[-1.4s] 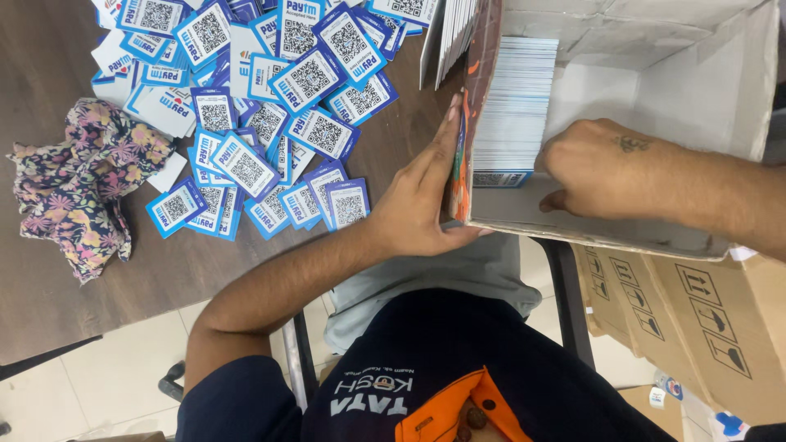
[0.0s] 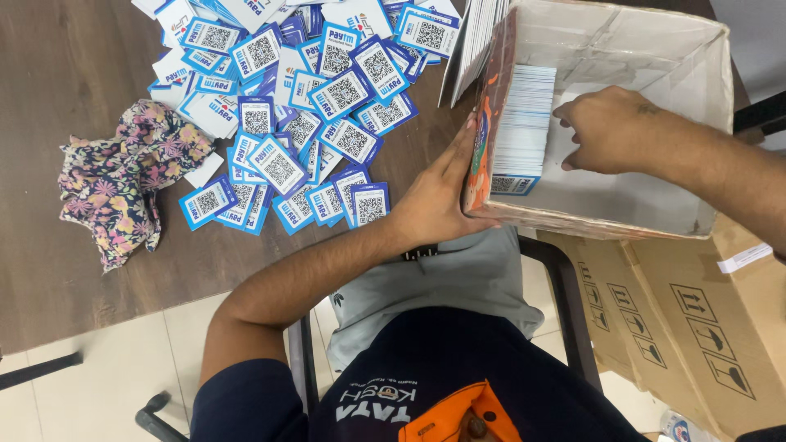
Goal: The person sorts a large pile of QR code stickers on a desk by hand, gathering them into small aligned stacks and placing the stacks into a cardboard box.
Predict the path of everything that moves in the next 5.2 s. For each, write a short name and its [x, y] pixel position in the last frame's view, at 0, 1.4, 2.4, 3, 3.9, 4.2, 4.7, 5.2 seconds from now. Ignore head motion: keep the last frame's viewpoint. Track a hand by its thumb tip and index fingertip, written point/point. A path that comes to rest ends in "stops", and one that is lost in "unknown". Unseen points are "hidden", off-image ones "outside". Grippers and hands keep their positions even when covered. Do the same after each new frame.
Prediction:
open cardboard box with orange print: [602, 120] [558, 111] stops
small stack of blue QR stickers: hidden hidden [325, 58] [287, 18] outside outside [249, 36] [263, 67]
left hand: [497, 228]/[468, 115] [342, 186]/[356, 163] [325, 126]/[258, 37] [282, 60]/outside [299, 67]/outside [291, 63]/outside [221, 37]/[260, 17] [221, 41]/[250, 13]
right hand: [568, 171]/[562, 126] [369, 117]/[336, 61] [358, 94]/[277, 15] [304, 40]/outside outside [256, 0]/outside [267, 67]/[249, 28] [291, 88]/[275, 53]

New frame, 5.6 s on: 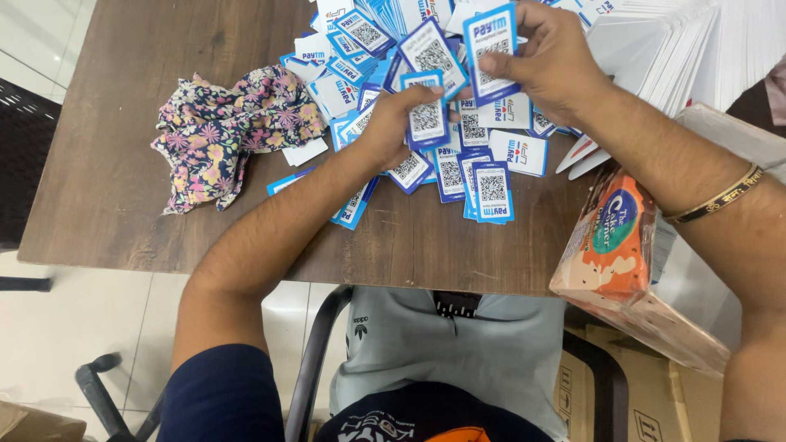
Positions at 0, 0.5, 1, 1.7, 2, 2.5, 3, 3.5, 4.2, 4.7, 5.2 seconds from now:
open cardboard box with orange print: [669, 239] [669, 239] [669, 239] [669, 239] [669, 239] [669, 239] [669, 239] [669, 239] [669, 239] [669, 239] [703, 286]
small stack of blue QR stickers: [442, 101] [452, 108] [430, 116] [450, 122] [449, 129] [457, 109] [453, 120] [454, 120] [464, 92] [613, 215] [664, 294]
left hand: [437, 91]/[456, 85] [437, 79]/[467, 80] [427, 70]/[449, 94] [410, 87]/[458, 63] [417, 97]/[441, 57] [455, 122]/[473, 101] [452, 136]/[468, 106] [455, 137]/[476, 110] [471, 114]/[480, 103] [610, 240]/[560, 224] [618, 324]/[627, 253]
right hand: [481, 63]/[481, 38] [456, 92]/[478, 78] [451, 159]/[456, 82] [445, 173]/[425, 78] [449, 174]/[426, 78] [462, 146]/[445, 62] [461, 163]/[432, 75] [461, 160]/[435, 77] [469, 152]/[465, 59] [646, 237]/[632, 207] [691, 312]/[687, 290]

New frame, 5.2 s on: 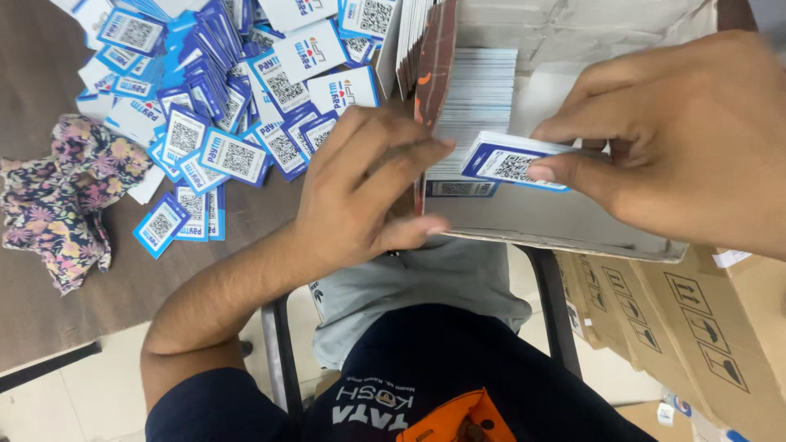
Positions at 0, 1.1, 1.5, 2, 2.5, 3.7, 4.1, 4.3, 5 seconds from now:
open cardboard box with orange print: [577, 123] [598, 127] [597, 121] [601, 120] [598, 109] [558, 70] stops
left hand: [454, 232]/[441, 142] [451, 237]/[424, 144] [450, 236]/[424, 141] [452, 238]/[425, 144] [450, 231]/[426, 138] [202, 66]/outside [193, 60]/outside [191, 63]/outside [187, 57]/outside
right hand: [546, 174]/[543, 145] [514, 198]/[480, 182] [514, 201]/[528, 185] [476, 213]/[465, 214] [472, 196]/[483, 189] outside [173, 0]/outside outside outside

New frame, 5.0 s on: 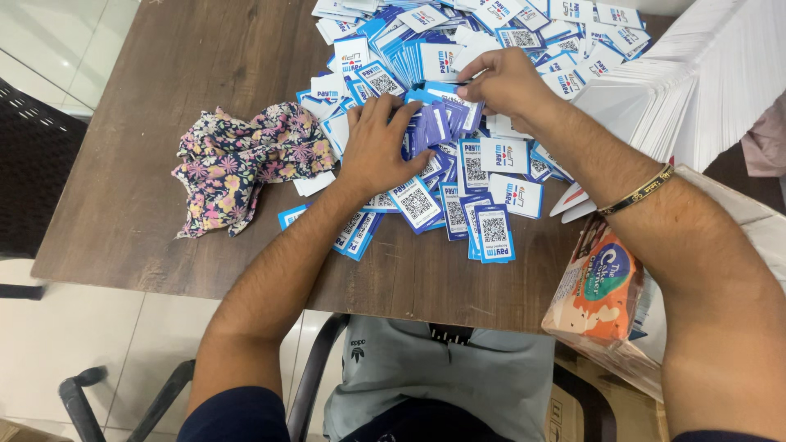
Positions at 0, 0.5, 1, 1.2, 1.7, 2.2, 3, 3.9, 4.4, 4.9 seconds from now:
open cardboard box with orange print: [661, 280] [661, 280] [661, 280] [661, 280] [661, 280] [661, 280] [661, 280] [651, 283] [640, 278] [647, 280]
small stack of blue QR stickers: [452, 95] [456, 51] [438, 85] [493, 117] [576, 166] [589, 188] [619, 238] [727, 231] [724, 235] [724, 240]
left hand: [428, 158]/[417, 104] [435, 151]/[416, 100] [423, 99]/[428, 48] [479, 121]/[490, 75] [572, 156]/[589, 138] [588, 184]/[607, 171] [634, 245]/[623, 235] [639, 247]/[632, 240] [606, 258]/[621, 240] [590, 237]/[588, 239]
right hand: [461, 95]/[460, 82] [475, 43]/[478, 33] [462, 82]/[458, 57] [512, 122]/[511, 101] [584, 191]/[615, 138] [576, 230]/[598, 137] [658, 246]/[647, 213] [741, 242]/[764, 236] [728, 244]/[762, 239] [730, 249]/[765, 247]

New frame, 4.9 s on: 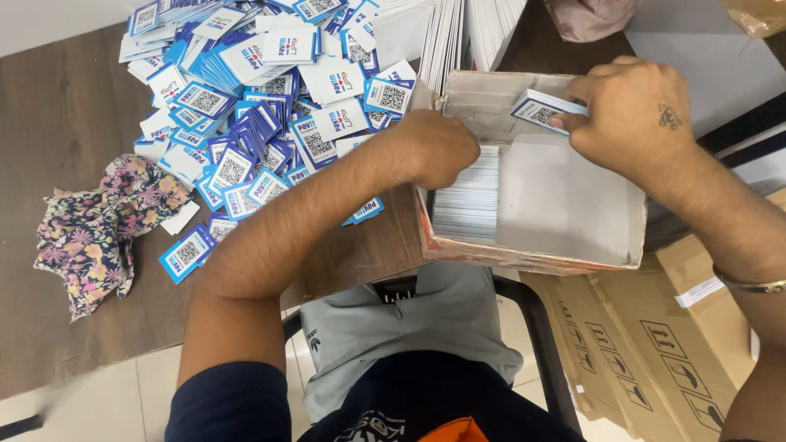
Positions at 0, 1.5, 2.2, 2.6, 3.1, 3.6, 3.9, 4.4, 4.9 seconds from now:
small stack of blue QR stickers: [547, 113] hidden [485, 135] [484, 138] [488, 134] [478, 138] hidden hidden hidden
left hand: [440, 164]/[445, 165] [468, 108]/[490, 59] [460, 101]/[491, 50] [458, 101]/[490, 51] [461, 103]/[493, 49] [461, 100]/[491, 50] [463, 98]/[490, 50] [464, 104]/[489, 49] [460, 98]/[488, 48]
right hand: [554, 119]/[579, 104] [492, 128]/[492, 126] [484, 145]/[513, 142] [494, 145]/[507, 145] [503, 141]/[508, 136] [496, 136]/[495, 133] [503, 132]/[486, 127] [504, 144]/[481, 128] [491, 159]/[475, 134]

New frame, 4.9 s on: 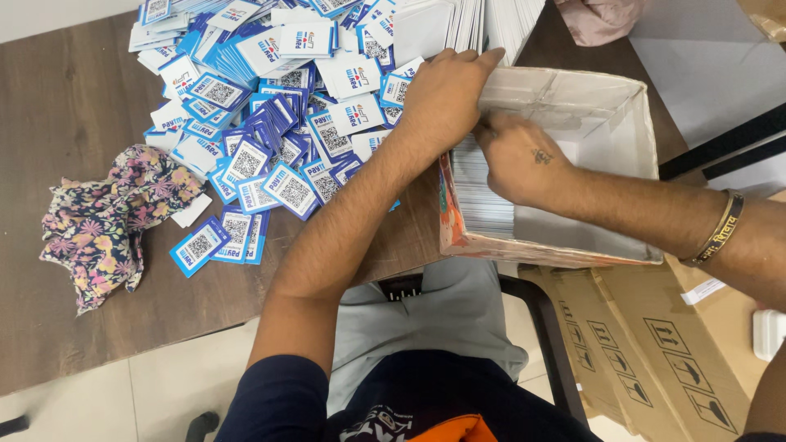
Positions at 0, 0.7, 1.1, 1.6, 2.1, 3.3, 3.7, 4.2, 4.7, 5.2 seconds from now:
right hand: [498, 161]/[481, 135] [476, 143]/[468, 138] [470, 146]/[465, 140] [469, 146]/[469, 143] [470, 158]/[479, 141] [474, 182]/[472, 135] [480, 160]/[488, 129] [488, 145]/[473, 128] [506, 136]/[482, 129] [500, 132]/[475, 125]

